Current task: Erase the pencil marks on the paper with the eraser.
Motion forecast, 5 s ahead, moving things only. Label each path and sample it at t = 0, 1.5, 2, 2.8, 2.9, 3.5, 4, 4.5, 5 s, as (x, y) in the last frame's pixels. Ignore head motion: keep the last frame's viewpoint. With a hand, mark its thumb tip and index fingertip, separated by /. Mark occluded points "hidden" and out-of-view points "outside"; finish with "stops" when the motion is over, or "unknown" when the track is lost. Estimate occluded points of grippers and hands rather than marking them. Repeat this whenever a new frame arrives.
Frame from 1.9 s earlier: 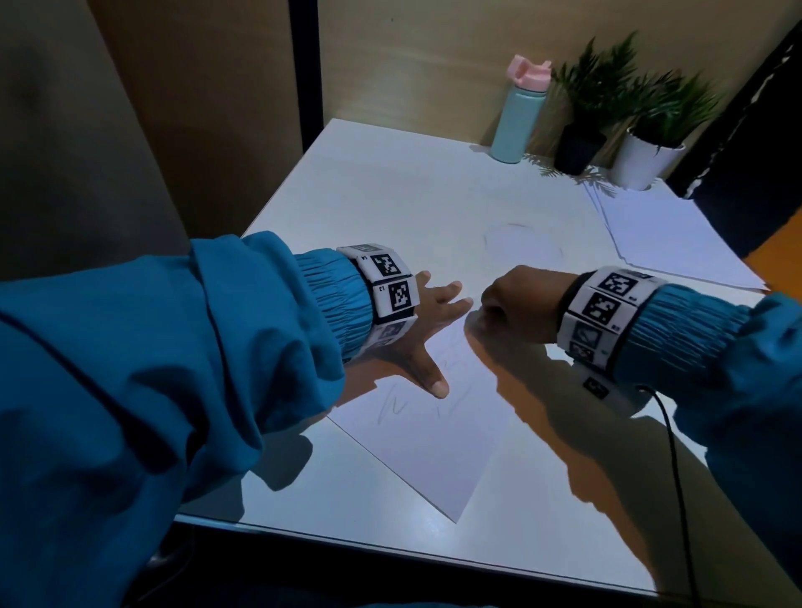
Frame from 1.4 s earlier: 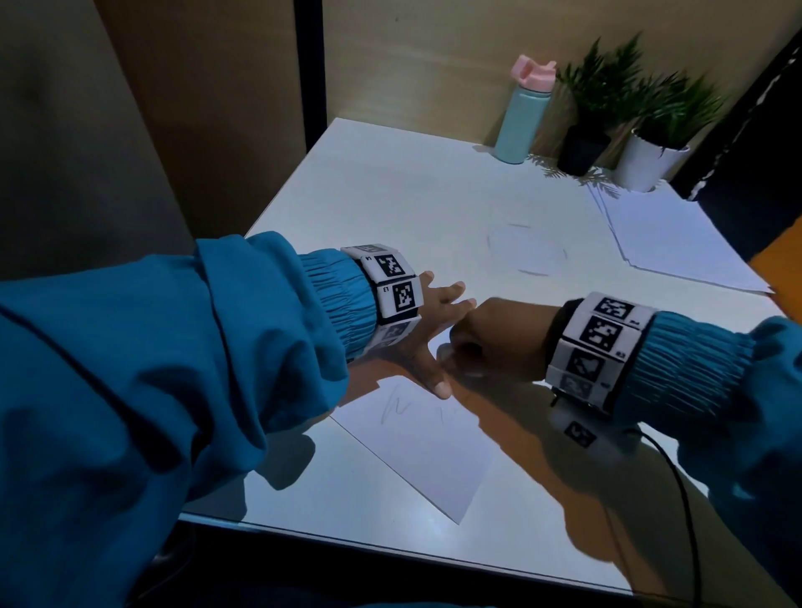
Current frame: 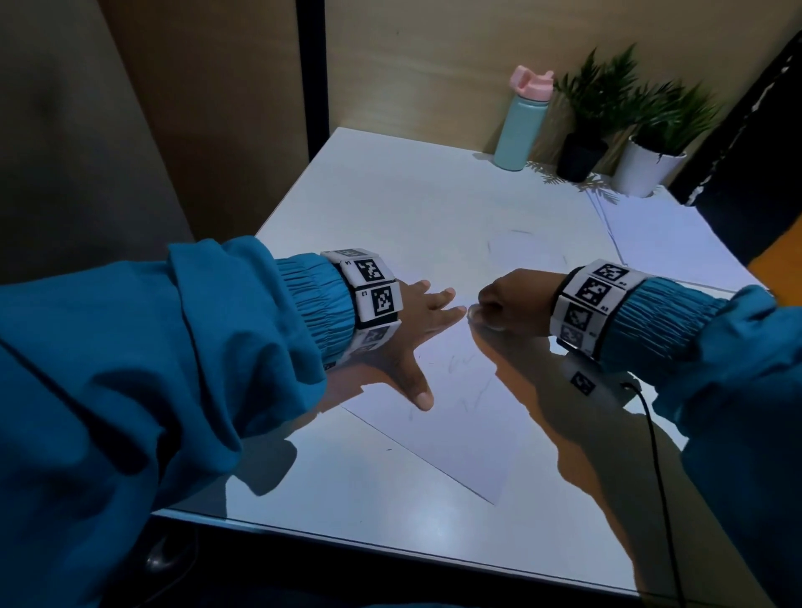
small white eraser: (475, 313) (469, 353) (479, 347) (473, 328) (448, 366) (475, 320) (471, 321) (439, 354) (445, 359)
left hand: (435, 404)/(460, 300) (431, 414)/(459, 302) (431, 409)/(461, 303) (438, 406)/(463, 303) (437, 405)/(462, 302) (436, 405)/(463, 302) (438, 404)/(466, 303) (433, 407)/(470, 306) (439, 402)/(476, 305)
right hand: (472, 309)/(499, 317) (468, 351)/(500, 362) (482, 347)/(512, 360) (472, 325)/(502, 340) (455, 367)/(480, 382) (475, 317)/(494, 322) (478, 317)/(487, 324) (449, 351)/(473, 370) (441, 371)/(459, 378)

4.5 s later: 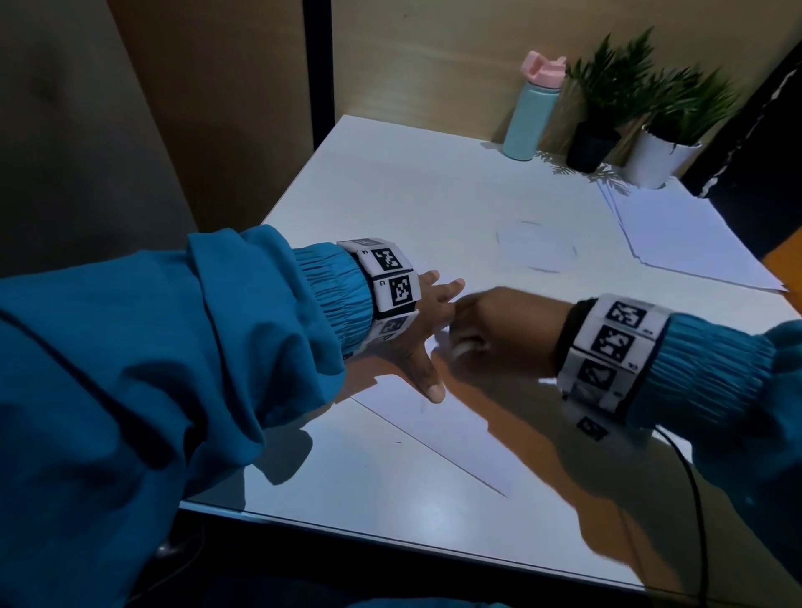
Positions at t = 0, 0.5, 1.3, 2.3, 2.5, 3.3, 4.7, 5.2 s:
white paper sheet with pencil marks: (435, 353) (438, 345) (442, 328) stops
small white eraser: (449, 346) (454, 351) (472, 314) (462, 334) (461, 333) (457, 355) (469, 345) (468, 321)
left hand: (442, 399)/(480, 297) (447, 394)/(485, 297) (448, 380)/(476, 302) (444, 379)/(475, 299) (445, 377)/(474, 299) (443, 375)/(474, 298) (441, 378)/(466, 293) (445, 384)/(471, 296)
right hand: (459, 343)/(483, 362) (450, 364)/(469, 371) (477, 317)/(476, 317) (461, 348)/(468, 354) (463, 344)/(468, 351) (453, 357)/(460, 365) (475, 349)/(486, 355) (468, 324)/(472, 329)

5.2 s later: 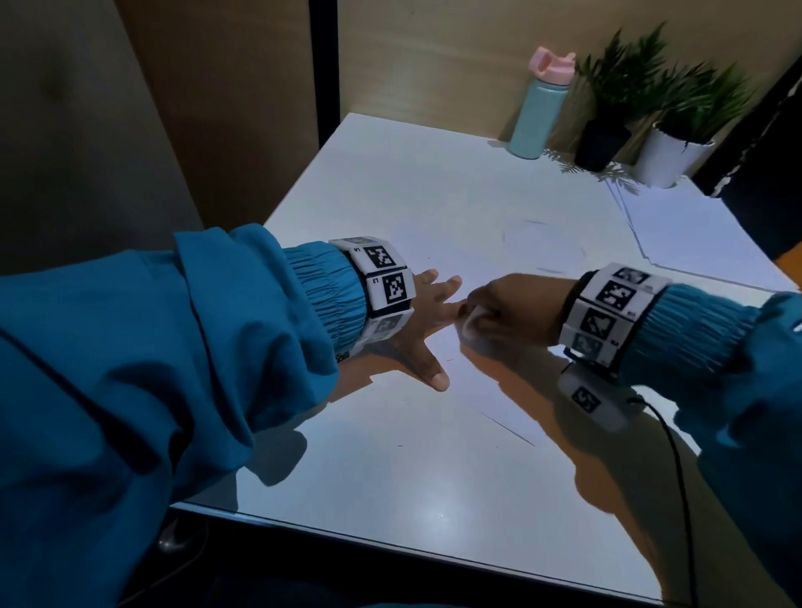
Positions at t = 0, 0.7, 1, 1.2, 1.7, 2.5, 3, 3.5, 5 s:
white paper sheet with pencil marks: (446, 330) (450, 328) (457, 328) (460, 328) (465, 322) (467, 336) (468, 334) (451, 364) (454, 362)
small white eraser: (472, 322) (511, 288) (536, 296) (537, 305) (540, 306) (538, 304) (542, 296) (529, 314) (527, 332)
left hand: (449, 387)/(476, 297) (445, 389)/(472, 294) (449, 396)/(471, 298) (480, 410)/(492, 309) (505, 467)/(521, 373) (512, 344)/(475, 263) (514, 366)/(521, 284) (510, 394)/(529, 295) (503, 396)/(522, 300)
right hand: (473, 325)/(476, 330) (510, 284)/(516, 292) (546, 291)/(545, 300) (547, 298)/(544, 306) (547, 300)/(545, 308) (548, 298)/(542, 300) (553, 293)/(548, 292) (525, 311)/(526, 309) (523, 328)/(550, 341)

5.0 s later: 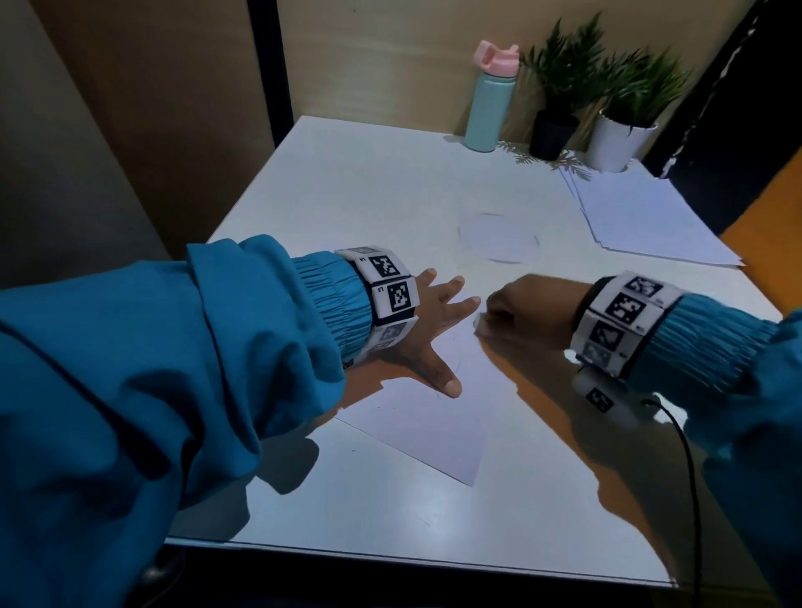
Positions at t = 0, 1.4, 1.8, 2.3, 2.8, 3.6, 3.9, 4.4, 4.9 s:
white paper sheet with pencil marks: (411, 360) (413, 361) (413, 340) stops
small white eraser: (481, 323) (446, 353) (475, 298) (467, 329) (447, 362) (469, 327) (456, 330) (431, 373) (467, 322)
left hand: (459, 390)/(475, 292) (460, 389)/(467, 286) (443, 398)/(463, 292) (437, 400)/(462, 293) stops
right hand: (477, 321)/(505, 331) (453, 347)/(466, 352) (479, 287)/(502, 300) (465, 333)/(488, 340) (450, 353)/(482, 372) (468, 324)/(498, 338) (458, 325)/(484, 338) (441, 370)/(464, 381) (470, 322)/(492, 333)

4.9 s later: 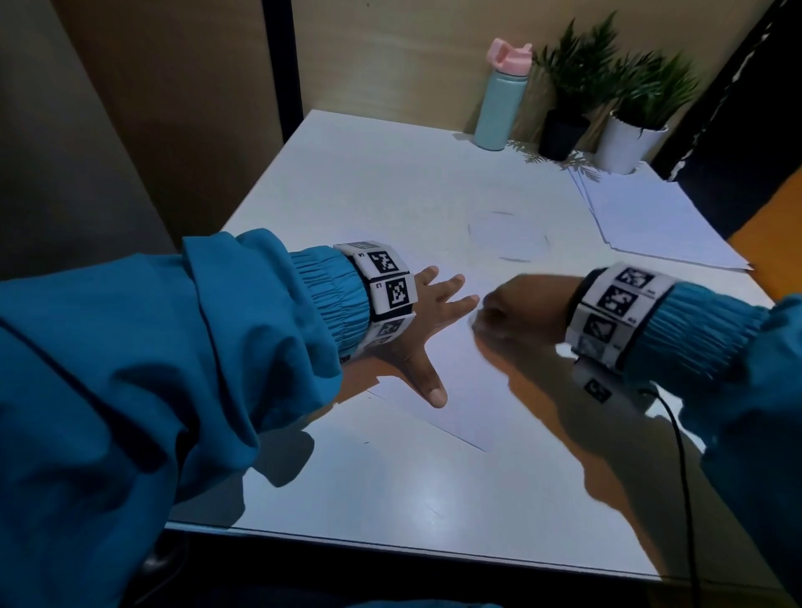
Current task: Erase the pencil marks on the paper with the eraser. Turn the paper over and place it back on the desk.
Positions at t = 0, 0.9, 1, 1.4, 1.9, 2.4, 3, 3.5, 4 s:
white paper sheet with pencil marks: (426, 341) (427, 340) (428, 341) (448, 344) (446, 333) (439, 332) (476, 268) (491, 215) (475, 250)
small white eraser: (479, 318) (474, 329) (451, 360) (551, 309) (590, 307) hidden hidden (603, 328) hidden
left hand: (449, 400)/(474, 290) (445, 400)/(466, 284) (447, 400)/(466, 284) (488, 407)/(475, 287) (374, 288)/(363, 242) (367, 281)/(366, 255) (384, 219)/(369, 197) (362, 224)/(373, 222) (358, 257)/(352, 230)
right hand: (481, 319)/(503, 331) (479, 328)/(497, 341) (455, 353)/(474, 367) (561, 309)/(573, 323) (581, 316)/(583, 312) (556, 303)/(571, 301) (568, 271)/(556, 264) (575, 255)/(564, 252) (566, 276)/(567, 251)

